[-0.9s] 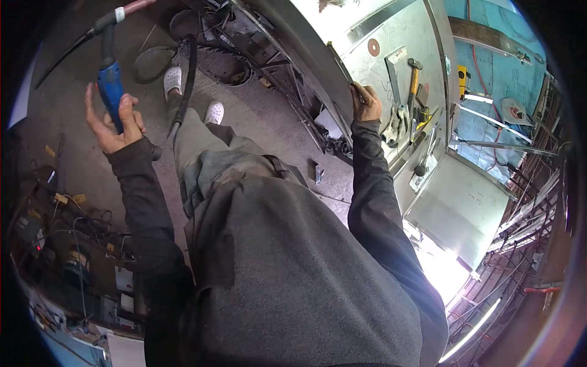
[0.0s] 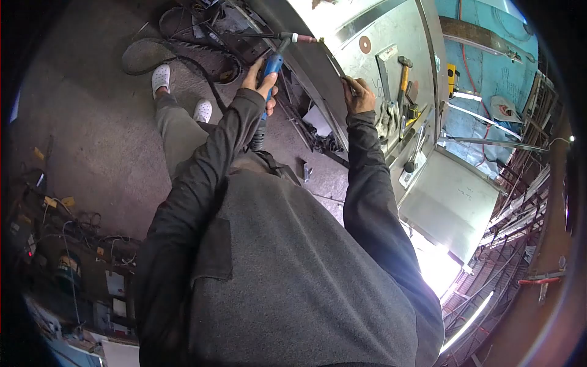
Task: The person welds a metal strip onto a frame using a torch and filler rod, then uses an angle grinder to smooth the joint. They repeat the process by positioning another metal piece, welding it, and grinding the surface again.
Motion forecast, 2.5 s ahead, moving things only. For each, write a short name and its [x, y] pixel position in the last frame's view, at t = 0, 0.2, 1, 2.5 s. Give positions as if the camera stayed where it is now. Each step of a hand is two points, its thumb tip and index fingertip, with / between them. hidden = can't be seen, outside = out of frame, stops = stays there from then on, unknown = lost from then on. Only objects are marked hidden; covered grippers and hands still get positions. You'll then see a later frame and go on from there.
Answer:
left hand: [276, 73]/[263, 60] [282, 72]/[266, 56] [279, 73]/[262, 51] [286, 72]/[284, 71]

